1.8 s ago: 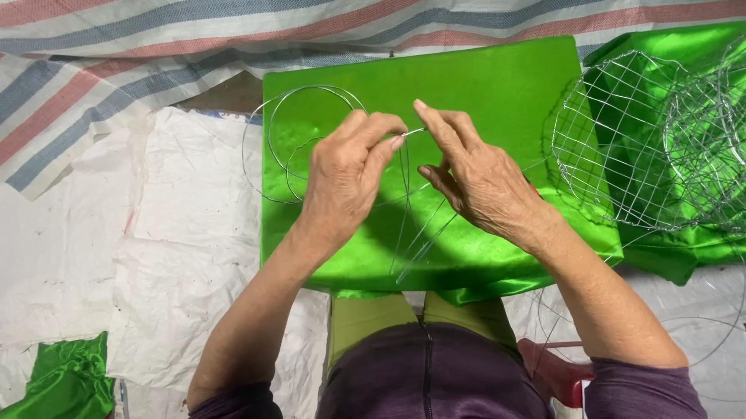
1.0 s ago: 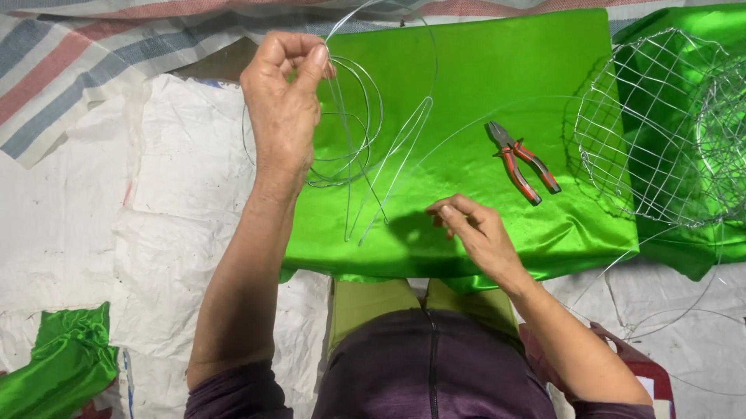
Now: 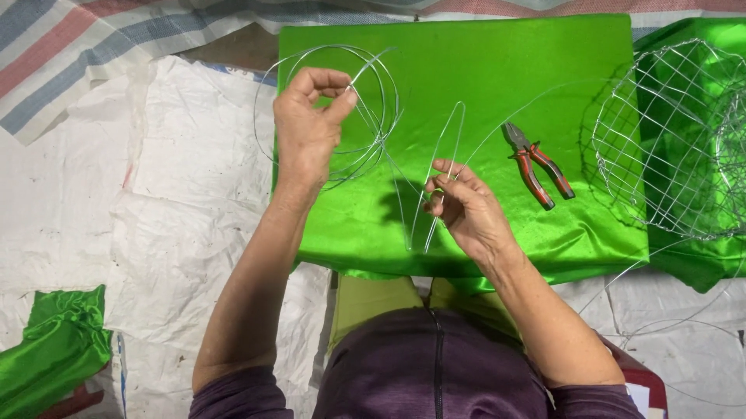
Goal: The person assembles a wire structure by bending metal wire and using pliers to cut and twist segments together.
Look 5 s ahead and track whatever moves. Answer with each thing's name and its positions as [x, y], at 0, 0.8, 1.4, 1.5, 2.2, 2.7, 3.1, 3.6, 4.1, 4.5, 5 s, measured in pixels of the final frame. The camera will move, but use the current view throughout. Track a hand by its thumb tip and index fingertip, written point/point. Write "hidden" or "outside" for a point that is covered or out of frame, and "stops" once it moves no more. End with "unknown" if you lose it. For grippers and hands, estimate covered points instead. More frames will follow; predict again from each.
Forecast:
medium wire ring: [373, 107] [373, 109] [376, 150] [379, 147] [411, 133] [417, 142] [429, 157] [430, 146] [448, 160] [425, 150] [422, 139]
long zigzag bent wire: [441, 175] [466, 183] [455, 183] [447, 187] [427, 162] [425, 159] [427, 166] [432, 168] [428, 173] [446, 177] [452, 173]
left hand: [351, 98]/[344, 82] [351, 102]/[355, 87] [372, 115]/[369, 105] [372, 109]/[368, 98] [374, 111]/[374, 86] [386, 212]/[393, 218] [393, 211]/[399, 212] [375, 199]/[382, 199] [396, 217]/[397, 208] [375, 208]/[382, 204] [365, 201]/[371, 198]
right hand: [441, 180]/[438, 166] [458, 176]/[458, 173] [453, 172]/[453, 176] [440, 176]/[440, 178] [408, 164]/[414, 153] [413, 158]/[418, 148] [415, 165]/[420, 158] [417, 168]/[424, 163] [408, 177]/[415, 169] [419, 177]/[425, 167] [432, 189]/[435, 174]

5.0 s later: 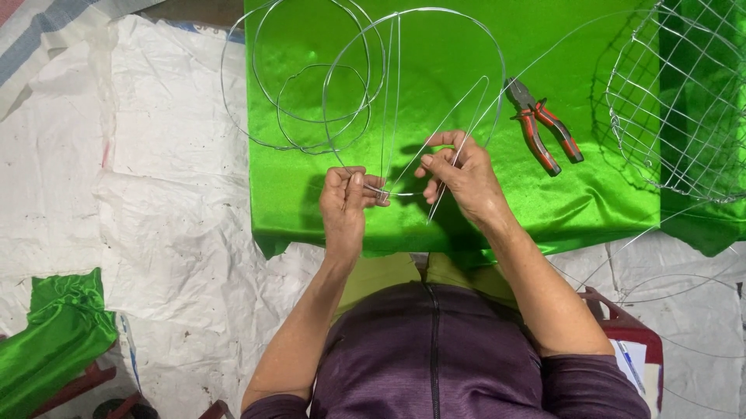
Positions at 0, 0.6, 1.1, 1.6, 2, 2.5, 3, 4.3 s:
medium wire ring: [414, 101] [431, 114] [411, 110] [411, 129] [401, 113] [369, 74] [330, 64] [433, 121]
long zigzag bent wire: [449, 140] [450, 140] [446, 148] [450, 156] [468, 153] [482, 136] [476, 128] [485, 100]
left hand: [354, 175]/[360, 171] [353, 180]/[359, 176] [332, 171]/[338, 166] [325, 175]/[330, 168] [325, 166]/[330, 160] [331, 157]/[333, 151] [323, 150]/[324, 143] [328, 151]/[322, 133]
right hand: [427, 159]/[430, 141] [432, 164]/[431, 136] [423, 183]/[425, 164] [416, 201]/[416, 181] [450, 181]/[451, 176] [469, 186]/[476, 183] [465, 176]/[470, 175] [538, 138]/[504, 138]

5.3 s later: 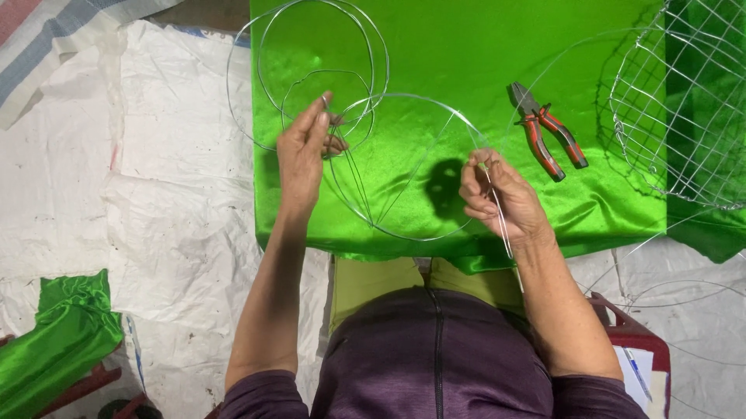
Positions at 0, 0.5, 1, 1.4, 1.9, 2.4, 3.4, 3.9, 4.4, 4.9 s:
medium wire ring: [408, 166] [402, 172] [407, 202] [405, 131] [392, 30] [347, 3] [356, 144] [356, 144] [375, 118] [330, 47]
long zigzag bent wire: [466, 145] [471, 147] [471, 164] [477, 133] [482, 143] [490, 150] [499, 184] [513, 172] [513, 168] [490, 188]
left hand: [320, 117]/[324, 97] [397, 116]/[407, 117] [433, 126]/[439, 128] [397, 37]/[399, 53] outside [265, 22]/[276, 13] [320, 148]/[300, 116] [414, 196]/[399, 164] [391, 195]/[393, 193] [295, 113]/[295, 107]
right hand: [495, 160]/[474, 159] [487, 177]/[465, 148] [497, 190]/[463, 154] [490, 137]/[469, 130] [478, 160]/[472, 133] [496, 166]/[492, 138] [491, 204]/[492, 167] [510, 176]/[518, 140] [510, 181]/[515, 150] [492, 200]/[497, 172]

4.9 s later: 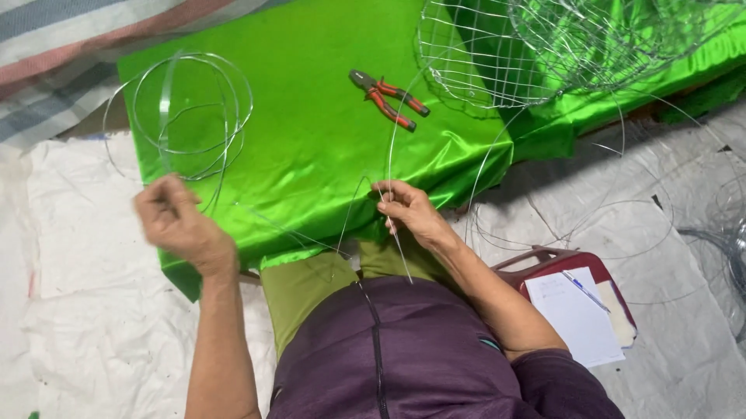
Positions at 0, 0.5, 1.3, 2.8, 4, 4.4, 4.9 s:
medium wire ring: [196, 128] [190, 149] [229, 154] stops
long zigzag bent wire: [375, 198] [382, 188] [396, 176] [343, 214] [349, 159] [347, 163] [347, 146]
left hand: [169, 181]/[168, 176] [224, 167]/[229, 172] [293, 224]/[298, 212] [315, 233]/[323, 218] [377, 169]/[379, 191] [351, 165]/[369, 183] [347, 150]/[365, 136]
right hand: [380, 206]/[377, 184] [385, 210]/[378, 185] [396, 191]/[398, 177] [295, 99]/[295, 95] [301, 138]/[318, 159] [291, 97]/[287, 117] [318, 74]/[306, 83]

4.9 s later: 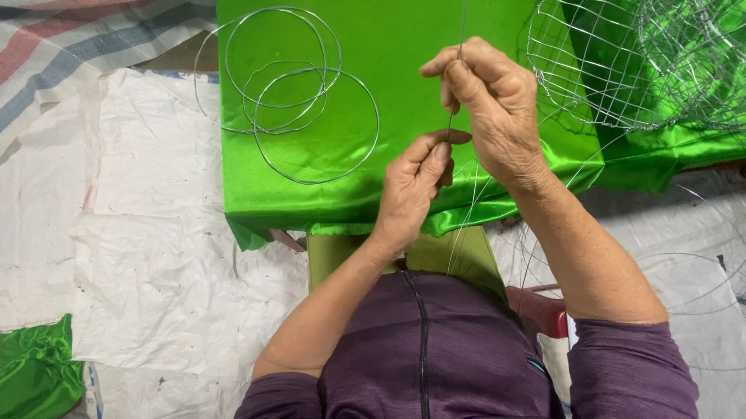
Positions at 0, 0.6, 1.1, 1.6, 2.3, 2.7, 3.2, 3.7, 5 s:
long zigzag bent wire: [450, 145] [460, 168] [452, 166] [445, 165] [448, 167] [438, 175] [419, 168] [370, 210] [381, 198]
left hand: [447, 149]/[466, 139] [457, 166]/[466, 170] [444, 173]/[449, 178] [435, 154]/[433, 170] [438, 167]/[436, 183] [424, 165]/[431, 179] [404, 142]/[417, 157] [336, 74]/[355, 83] [127, 78]/[151, 65]
right hand: [450, 66]/[429, 72] [477, 62]/[448, 79] [529, 63]/[505, 78] [477, 69]/[454, 79] [523, 16]/[517, 24] [481, 13]/[474, 28] [422, 69]/[413, 72] [400, 123]/[378, 114] [363, 188]/[371, 191]

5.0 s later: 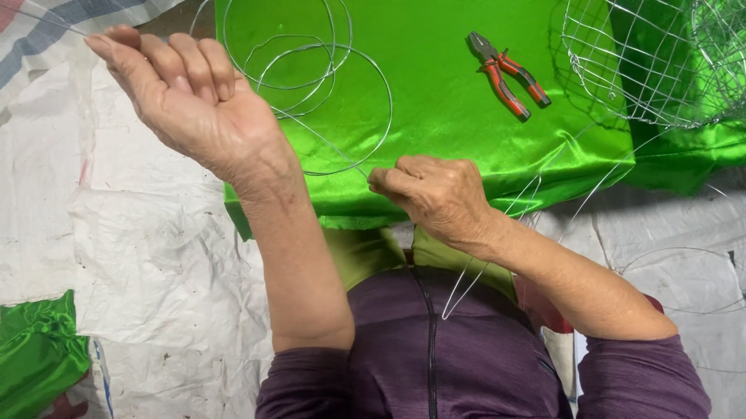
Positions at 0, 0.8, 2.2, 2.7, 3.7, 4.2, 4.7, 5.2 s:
long zigzag bent wire: [396, 192] [412, 128] [449, 96] [521, 84] [502, 158] [445, 153] [455, 160] [463, 160]
left hand: [100, 49]/[129, 33] [391, 98]/[412, 93] [307, 74]/[319, 55] [362, 40]/[334, 13] [430, 111]/[435, 95] [448, 150]/[464, 135] [461, 170]/[471, 163] [460, 173]/[472, 179]
right hand: [375, 179]/[383, 182] [414, 124]/[407, 127] [474, 90]/[486, 42] [512, 116]/[512, 117] [568, 100]/[561, 121] [689, 37]/[634, 77] [483, 135]/[478, 145] [487, 138]/[484, 145]

